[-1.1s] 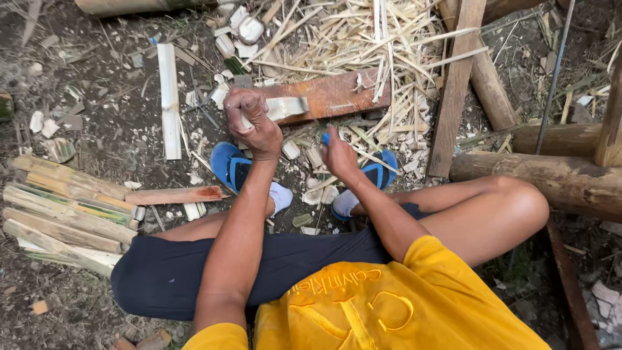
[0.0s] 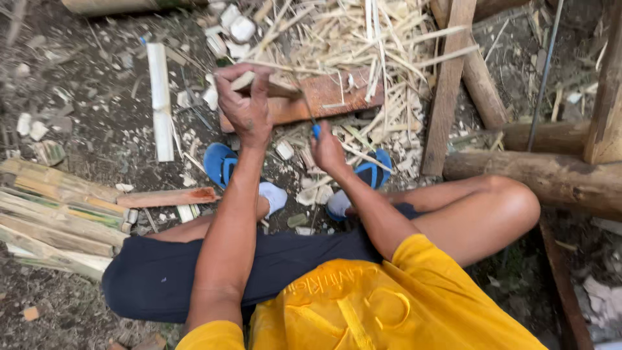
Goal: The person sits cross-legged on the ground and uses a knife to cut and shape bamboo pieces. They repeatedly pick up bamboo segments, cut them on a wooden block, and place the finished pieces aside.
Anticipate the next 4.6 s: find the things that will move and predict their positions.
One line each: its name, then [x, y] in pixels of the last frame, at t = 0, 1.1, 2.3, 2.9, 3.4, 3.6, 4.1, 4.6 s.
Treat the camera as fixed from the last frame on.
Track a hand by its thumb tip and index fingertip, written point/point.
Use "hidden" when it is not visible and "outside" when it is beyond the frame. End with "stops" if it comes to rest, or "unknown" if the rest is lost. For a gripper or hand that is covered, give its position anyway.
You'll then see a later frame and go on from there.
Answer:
machete with blue handle: [307, 107] [303, 94] [241, 139] [202, 172] [290, 124] [299, 122] [325, 124] [320, 74]
pale split bamboo slat: [264, 85] [273, 85] [136, 127] [50, 257] stops
pale curved split bamboo slat: [160, 102] [160, 102] [160, 102] [160, 102] [176, 98] [155, 80] [200, 57] [283, 122]
left hand: [270, 75]/[254, 74] [282, 72]/[268, 62] [155, 125]/[126, 132] [115, 188]/[82, 194] [195, 131]/[183, 124] [195, 103]/[183, 101] [211, 51]/[197, 34] [287, 113]/[270, 102]
right hand: [313, 137]/[319, 127] [330, 146]/[333, 140] [273, 175]/[281, 171] [243, 195]/[245, 184] [312, 165]/[318, 166] [314, 163]/[321, 166] [333, 164]/[338, 159] [346, 159]/[354, 138]

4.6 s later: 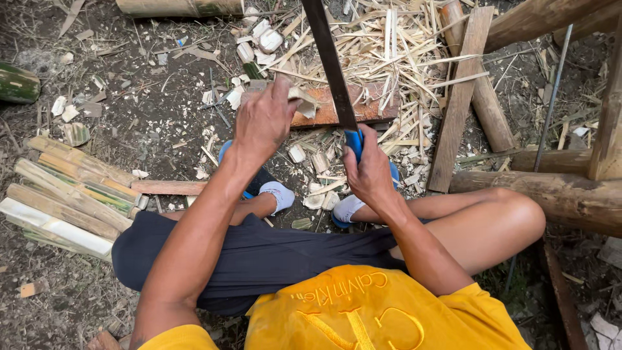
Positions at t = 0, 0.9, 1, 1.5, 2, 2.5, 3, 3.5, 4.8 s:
machete with blue handle: [332, 70] [296, 71] [310, 72] [308, 63] [302, 76] [317, 100] [319, 128] [321, 107] [301, 80]
pale curved split bamboo slat: [295, 98] [304, 94] [305, 90] [301, 89] [303, 85] [292, 94] [296, 89] [283, 89] [284, 99]
left hand: [299, 102]/[285, 90] [303, 102]/[290, 96] [304, 106]/[288, 101] [297, 98]/[284, 91] [300, 99]/[287, 90] [279, 105]/[267, 104] [275, 113]/[264, 111] [277, 112]/[271, 84] [289, 102]/[283, 95]
right hand: [351, 152]/[359, 133] [336, 148]/[343, 129] [338, 147]/[349, 127] [332, 133]/[342, 117] [325, 130]/[334, 120] [330, 137]/[339, 126] [328, 149]/[333, 138] [333, 151]/[341, 147] [315, 136]/[323, 129]

